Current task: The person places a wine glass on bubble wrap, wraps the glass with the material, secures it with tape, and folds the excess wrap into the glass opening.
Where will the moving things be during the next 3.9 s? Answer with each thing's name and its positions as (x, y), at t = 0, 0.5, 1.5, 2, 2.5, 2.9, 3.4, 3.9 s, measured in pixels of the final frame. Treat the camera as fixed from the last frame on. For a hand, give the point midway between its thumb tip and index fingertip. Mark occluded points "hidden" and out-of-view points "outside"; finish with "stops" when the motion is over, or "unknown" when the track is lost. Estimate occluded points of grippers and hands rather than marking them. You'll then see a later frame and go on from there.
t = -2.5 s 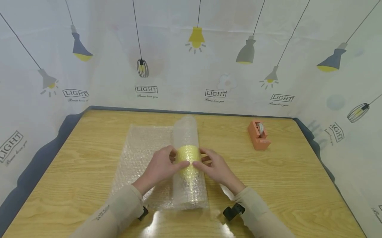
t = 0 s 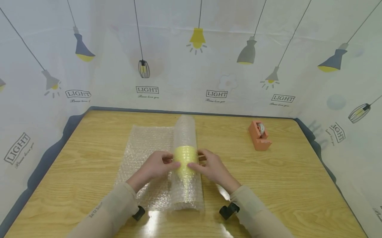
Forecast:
yellow wine glass: (186, 163) (184, 162) (180, 163) (178, 163) (176, 163) (175, 163) (174, 163) (172, 164)
left hand: (177, 158) (175, 156) (178, 156) (172, 157) (170, 153) (171, 153) (172, 155) (174, 155)
right hand: (192, 156) (190, 155) (186, 155) (187, 154) (185, 155) (183, 155) (181, 156) (177, 156)

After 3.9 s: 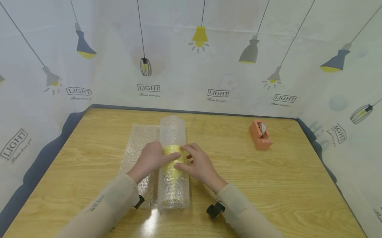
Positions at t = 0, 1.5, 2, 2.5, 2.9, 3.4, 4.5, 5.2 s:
yellow wine glass: (173, 163) (179, 162) (181, 162) (184, 162) (184, 161) (185, 162) (185, 161) (180, 161)
clear bubble wrap sheet: (164, 165) (170, 165) (172, 165) stops
right hand: (178, 155) (188, 153) (188, 152) (190, 151) (189, 152) (188, 153) (188, 152) (182, 153)

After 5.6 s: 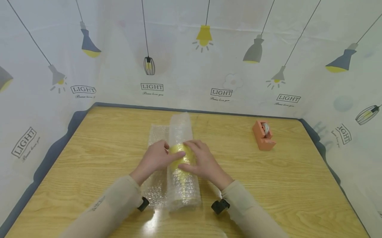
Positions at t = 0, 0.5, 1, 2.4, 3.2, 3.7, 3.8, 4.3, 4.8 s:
yellow wine glass: (181, 161) (180, 160) (179, 161) (172, 162) (173, 161) stops
left hand: (177, 150) (178, 150) (174, 152) (167, 150) (165, 152) (171, 153) stops

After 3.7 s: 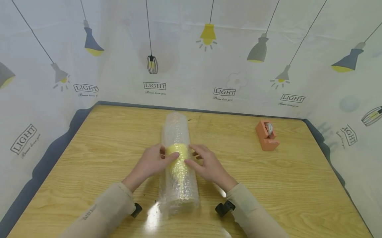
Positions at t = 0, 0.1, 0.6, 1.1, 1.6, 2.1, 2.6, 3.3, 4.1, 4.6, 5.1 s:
yellow wine glass: (178, 161) (178, 161) (178, 162) (177, 162) (177, 162) (177, 162) (176, 161) (175, 160) (183, 160) (185, 161) (187, 161)
clear bubble wrap sheet: (178, 163) (178, 163) (178, 163) (177, 164) (177, 163) (177, 162) (175, 162) (175, 161) (183, 160) (185, 161) (187, 161)
left hand: (174, 152) (174, 153) (175, 155) (174, 154) (174, 152) (174, 151) (169, 150) (168, 150) (176, 152) (182, 157) (184, 158)

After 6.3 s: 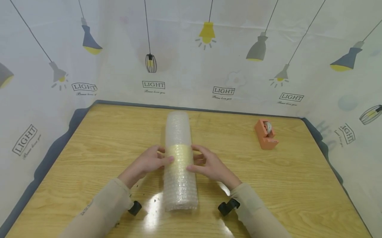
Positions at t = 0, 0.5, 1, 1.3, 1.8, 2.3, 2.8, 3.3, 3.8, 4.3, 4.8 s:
left hand: (172, 154) (174, 153) (176, 153) (176, 153) (173, 153) (171, 154) (174, 151) (180, 153) (182, 155) (181, 157) (184, 158)

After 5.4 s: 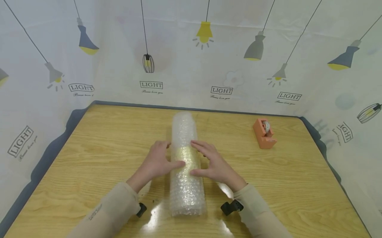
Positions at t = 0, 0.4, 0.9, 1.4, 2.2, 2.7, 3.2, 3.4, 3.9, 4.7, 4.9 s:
left hand: (179, 151) (183, 151) (183, 155) (185, 158) stops
right hand: (191, 155) (188, 154) (188, 156) (188, 155) (221, 147) (254, 138) (268, 134) (269, 135) (266, 136) stops

